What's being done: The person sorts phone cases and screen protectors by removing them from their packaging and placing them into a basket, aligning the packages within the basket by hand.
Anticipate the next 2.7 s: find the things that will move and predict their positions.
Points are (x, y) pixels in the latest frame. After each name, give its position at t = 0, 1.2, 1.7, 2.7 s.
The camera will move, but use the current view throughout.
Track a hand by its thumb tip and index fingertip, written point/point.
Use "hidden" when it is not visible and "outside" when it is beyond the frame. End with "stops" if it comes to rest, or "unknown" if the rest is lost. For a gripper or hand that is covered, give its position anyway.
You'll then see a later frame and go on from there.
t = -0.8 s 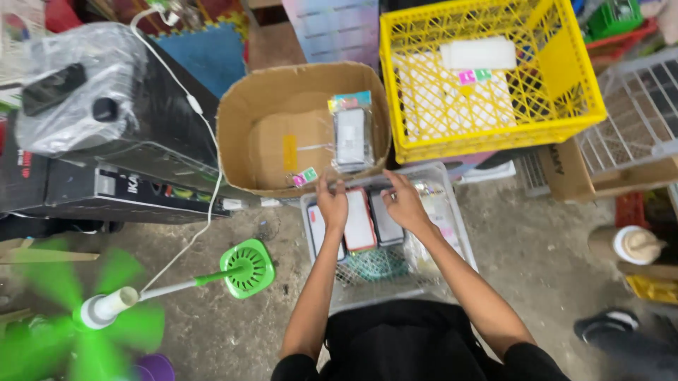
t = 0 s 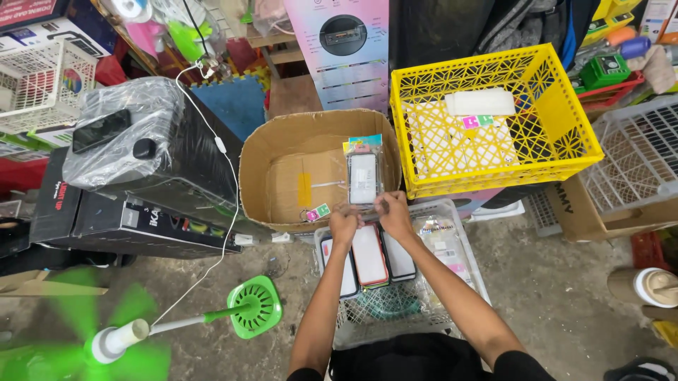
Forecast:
black-rimmed clear phone case: (362, 178) (361, 207) (360, 207) (392, 233)
clear plastic package with pink header: (362, 178) (354, 202) (351, 203) (303, 199)
left hand: (353, 211)/(351, 202) (368, 222)/(362, 209) (368, 221)/(362, 212) (322, 215)/(312, 201)
right hand: (379, 206)/(376, 200) (403, 226)/(402, 221) (404, 231)/(404, 219) (413, 237)/(410, 227)

